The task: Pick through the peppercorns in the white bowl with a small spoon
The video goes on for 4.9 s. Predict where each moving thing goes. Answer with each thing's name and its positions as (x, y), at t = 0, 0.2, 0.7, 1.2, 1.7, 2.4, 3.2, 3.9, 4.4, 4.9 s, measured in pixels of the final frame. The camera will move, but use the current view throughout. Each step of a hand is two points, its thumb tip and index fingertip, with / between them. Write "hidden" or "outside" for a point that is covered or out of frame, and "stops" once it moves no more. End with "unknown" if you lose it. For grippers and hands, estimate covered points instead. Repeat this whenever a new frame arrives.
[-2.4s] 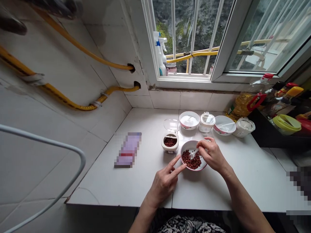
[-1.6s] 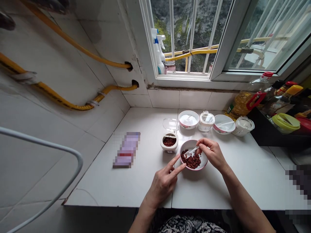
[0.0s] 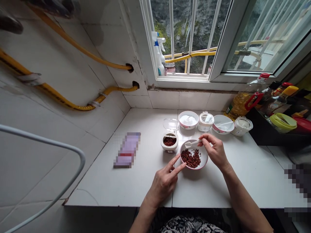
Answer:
small white plastic spoon: (191, 144) (193, 149) (192, 150) (192, 150) (190, 142) (192, 143) (190, 148) stops
right hand: (202, 138)/(198, 140) (200, 143)/(196, 146) (199, 144)/(195, 147) (199, 142)/(196, 146) (199, 137)/(198, 138) (201, 140)/(197, 142) (198, 142)/(196, 145) stops

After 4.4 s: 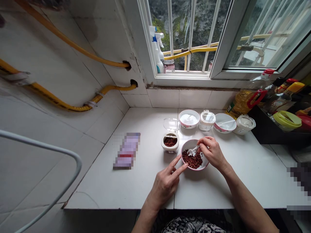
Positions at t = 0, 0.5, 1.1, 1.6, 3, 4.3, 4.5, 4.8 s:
small white plastic spoon: (193, 151) (193, 150) (189, 142) (189, 139) (192, 151) (188, 140) (195, 147) (192, 150)
right hand: (201, 144)/(197, 148) (201, 143)/(198, 146) (199, 138)/(197, 139) (201, 139)/(196, 139) (199, 144)/(195, 148) (200, 140)/(195, 140) (202, 142)/(198, 145) (199, 144)/(195, 148)

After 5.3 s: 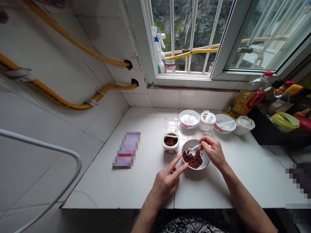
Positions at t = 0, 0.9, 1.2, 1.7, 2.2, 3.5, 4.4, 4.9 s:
small white plastic spoon: (192, 150) (192, 150) (191, 150) (191, 150) (177, 140) (192, 149) stops
right hand: (201, 142)/(199, 144) (199, 143)/(195, 146) (198, 143)/(197, 145) (200, 141)/(198, 143) (190, 144)/(183, 146) (200, 142)/(197, 145) stops

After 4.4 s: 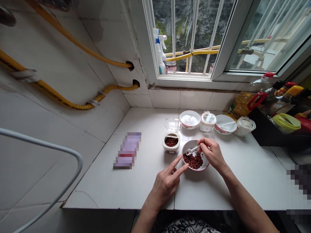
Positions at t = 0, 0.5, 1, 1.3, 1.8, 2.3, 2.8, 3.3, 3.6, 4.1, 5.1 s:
small white plastic spoon: (192, 150) (193, 150) (192, 150) (193, 150) (192, 151) (192, 151) (185, 140) (190, 141) (193, 150) stops
right hand: (200, 143)/(198, 146) (201, 143)/(198, 146) (200, 143)/(198, 146) (201, 142)/(199, 146) (201, 143)/(198, 145) (201, 143)/(199, 146) (196, 137)/(194, 138) (202, 140)/(196, 141) (198, 145)/(194, 149) (201, 142)/(199, 145) (202, 143)/(198, 146)

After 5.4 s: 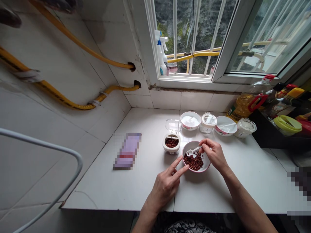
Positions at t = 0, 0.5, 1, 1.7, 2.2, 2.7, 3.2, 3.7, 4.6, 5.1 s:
small white plastic spoon: (193, 151) (187, 139) (193, 144) (193, 151) (193, 151) (184, 140) (192, 143) (193, 150) (192, 150) (185, 141)
right hand: (202, 144)/(199, 147) (199, 139)/(196, 139) (205, 142)/(200, 143) (202, 144)/(200, 146) (201, 143)/(199, 145) (196, 138)/(194, 139) (204, 141)/(199, 142) (201, 145)/(197, 147) (201, 142)/(200, 144) (196, 139)/(194, 140)

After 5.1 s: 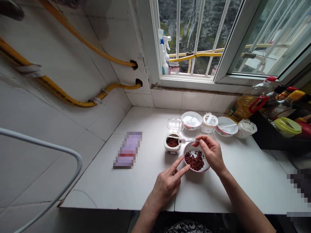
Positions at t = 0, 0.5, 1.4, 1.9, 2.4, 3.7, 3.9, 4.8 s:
small white plastic spoon: (187, 140) (189, 141) (194, 150) (195, 151) (195, 151) (197, 146) (198, 149) (196, 149)
right hand: (198, 139)/(195, 140) (201, 141)/(197, 141) (203, 144)/(200, 147) (204, 144)/(201, 147) (203, 144)/(201, 146) (207, 141)/(204, 142) (203, 146)/(198, 148) (205, 144)/(202, 145)

